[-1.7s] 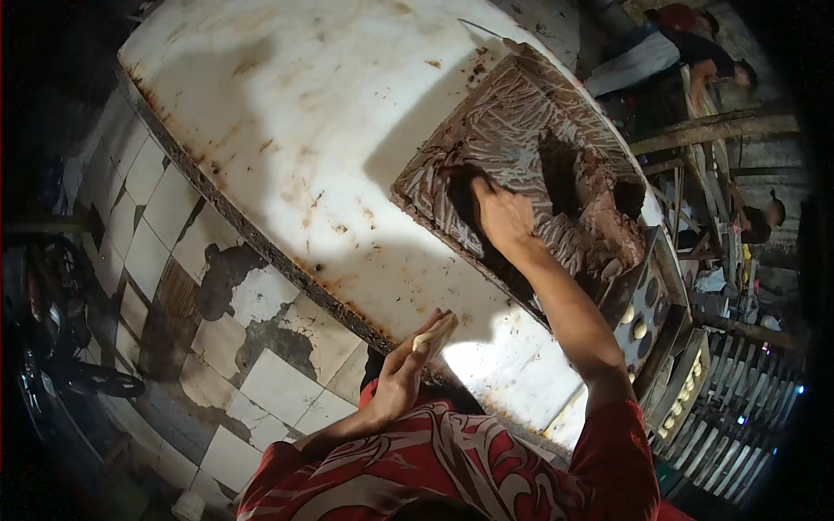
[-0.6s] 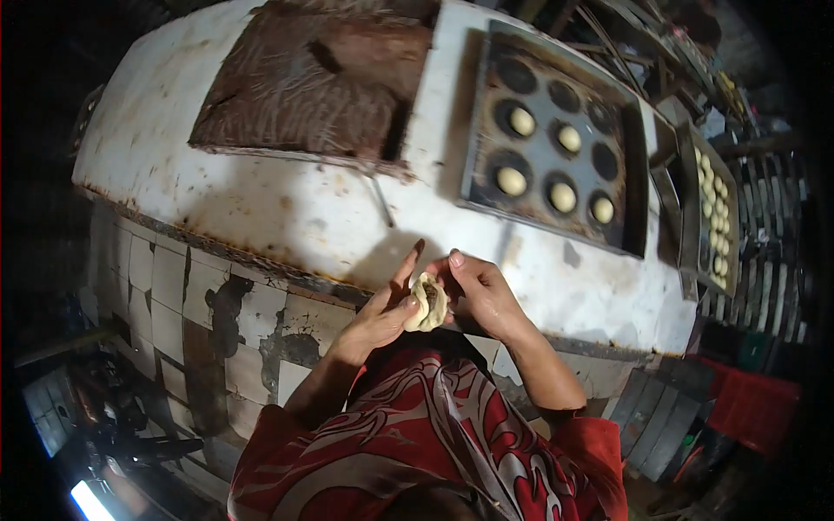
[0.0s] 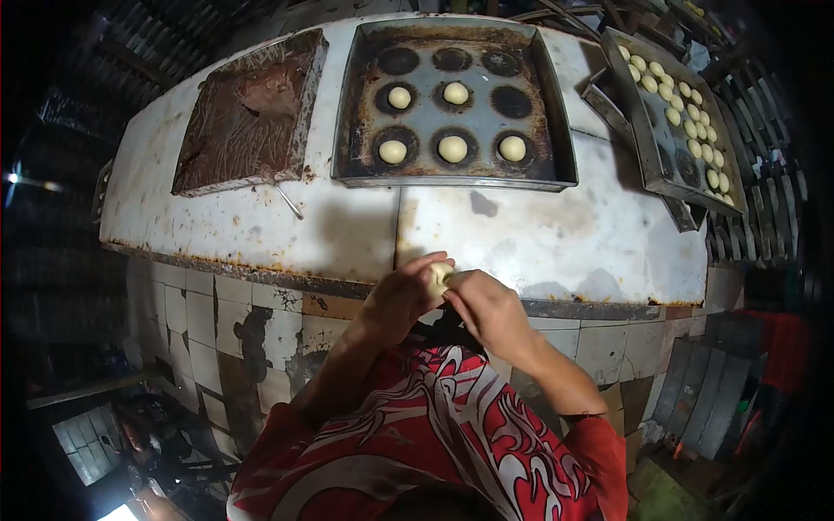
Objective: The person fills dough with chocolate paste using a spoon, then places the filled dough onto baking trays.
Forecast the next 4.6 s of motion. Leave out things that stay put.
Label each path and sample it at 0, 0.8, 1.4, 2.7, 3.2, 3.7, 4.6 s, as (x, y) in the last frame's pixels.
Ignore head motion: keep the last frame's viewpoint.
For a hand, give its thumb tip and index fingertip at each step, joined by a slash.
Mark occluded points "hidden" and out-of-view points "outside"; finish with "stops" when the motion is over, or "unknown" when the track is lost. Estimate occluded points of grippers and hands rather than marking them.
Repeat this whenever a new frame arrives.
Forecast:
metal spoon: (287, 199) (287, 199) (287, 199) (287, 199) (287, 199) (210, 168) (193, 195)
pale yellow dough ball: (439, 276) (460, 230) (483, 274) (513, 102) stops
pale yellow dough ball: hidden hidden hidden (641, 55) (287, 240) (238, 216) (183, 209)
left hand: (421, 268)/(439, 260) (438, 255)/(434, 217) (317, 255)/(311, 215) (401, 227)/(404, 199) (252, 237)/(268, 215) (223, 230)/(224, 205) (163, 218)/(175, 199)
right hand: (452, 300)/(450, 281) (466, 239)/(466, 229) (462, 269)/(470, 254) (638, 56)/(642, 51) (286, 184)/(289, 179) (207, 169)/(206, 165) (184, 192)/(180, 189)

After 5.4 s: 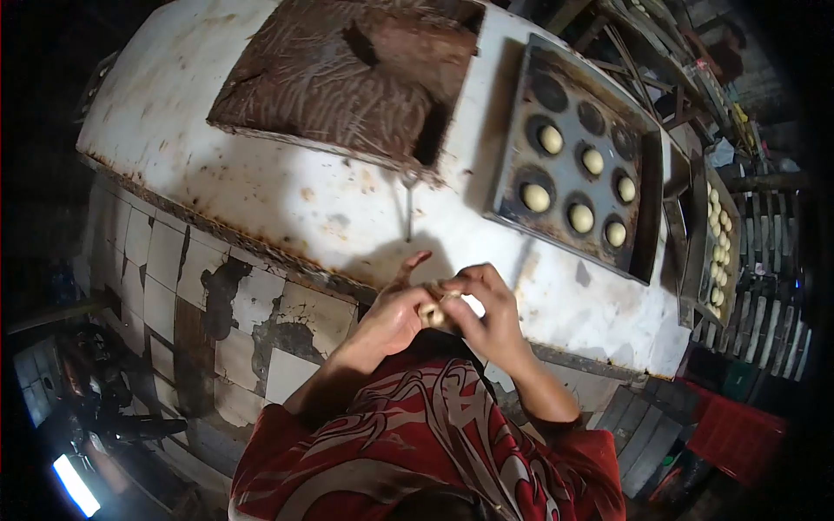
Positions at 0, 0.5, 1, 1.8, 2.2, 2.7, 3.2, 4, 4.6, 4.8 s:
metal spoon: (409, 206) (409, 206) (409, 206) (409, 206) (409, 206) (409, 206) (409, 206) (279, 75) (288, 83) (281, 82)
pale yellow dough ball: (434, 310) (586, 311) (575, 336) (547, 84) stops
pale yellow dough ball: hidden hidden hidden hidden (716, 227) (701, 195) (525, 311) (284, 201) (248, 213) (253, 196)
left hand: (430, 299)/(433, 254) (609, 326)/(607, 311) (561, 314)/(572, 287) (507, 283)/(519, 249) (556, 318)/(548, 294) (562, 362)/(557, 347) (536, 309)/(540, 292) (257, 211)/(257, 175) (211, 203)/(234, 189) (213, 189)/(239, 173)
right hand: (446, 302)/(445, 292) (593, 360)/(602, 343) (583, 330)/(587, 329) (556, 78)/(565, 78) (717, 225)/(714, 226) (704, 193)/(705, 191) (563, 372)/(565, 361) (280, 75)/(290, 71) (284, 76)/(292, 71) (270, 85)/(283, 87)

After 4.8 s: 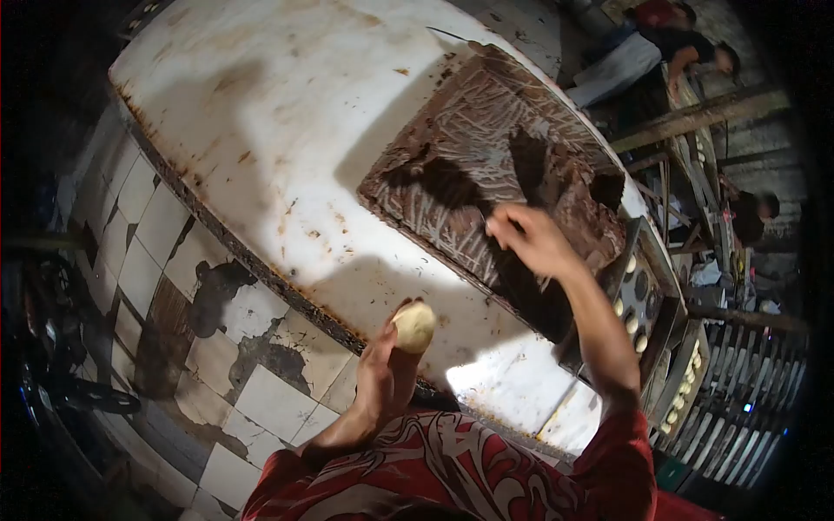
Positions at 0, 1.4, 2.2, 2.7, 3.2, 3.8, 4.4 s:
metal spoon: (486, 215) (529, 350) stops
pale yellow dough ball: (413, 327) (581, 440) (596, 416) (674, 322) (645, 286) stops
pale yellow dough ball: hidden hidden hidden hidden (686, 383) (645, 429) (473, 405)
left hand: (391, 326)/(413, 306) (594, 456)/(593, 446) (574, 429)/(583, 420) (554, 426)/(562, 411) (570, 448)/(564, 427) (622, 455)/(621, 440) (474, 423)/(483, 401)
right hand: (489, 227)/(495, 233) (597, 456)/(602, 449) (606, 417)/(601, 417) (677, 333)/(682, 326) (682, 386)/(683, 381) (632, 445)/(645, 436) (525, 362)/(539, 353)

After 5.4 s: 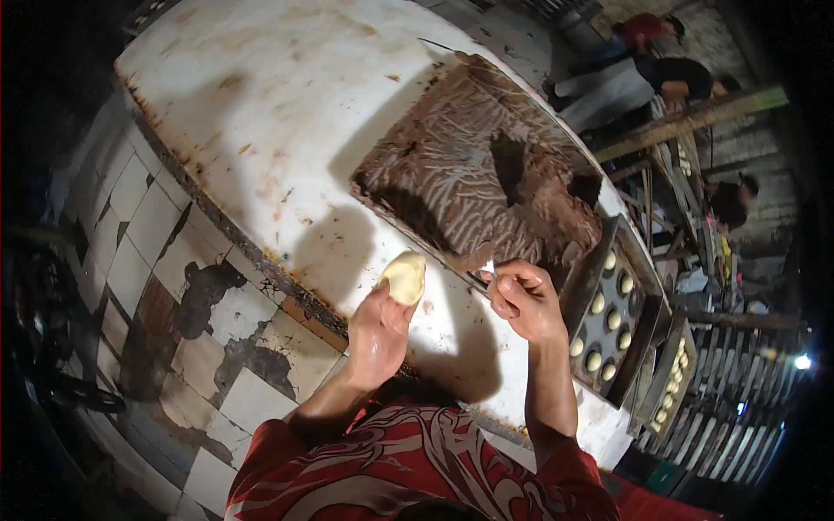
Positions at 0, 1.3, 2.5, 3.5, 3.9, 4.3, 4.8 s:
metal spoon: (480, 267) (463, 234) (511, 311) (510, 342) stops
pale yellow dough ball: (405, 277) (414, 321) (432, 278) (521, 405) (588, 439) (594, 429) (587, 430)
left hand: (381, 285)/(407, 265) (400, 327)/(414, 306) (401, 283)/(432, 265) (519, 408)/(531, 380) (586, 443)/(591, 429) (593, 432)/(601, 426) (559, 425)/(569, 414)
right hand: (503, 281)/(486, 275) (484, 248)/(477, 246) (516, 320)/(514, 316) (539, 384)/(519, 384) (592, 447)/(598, 437) (580, 452)/(587, 445) (588, 426)/(589, 427)

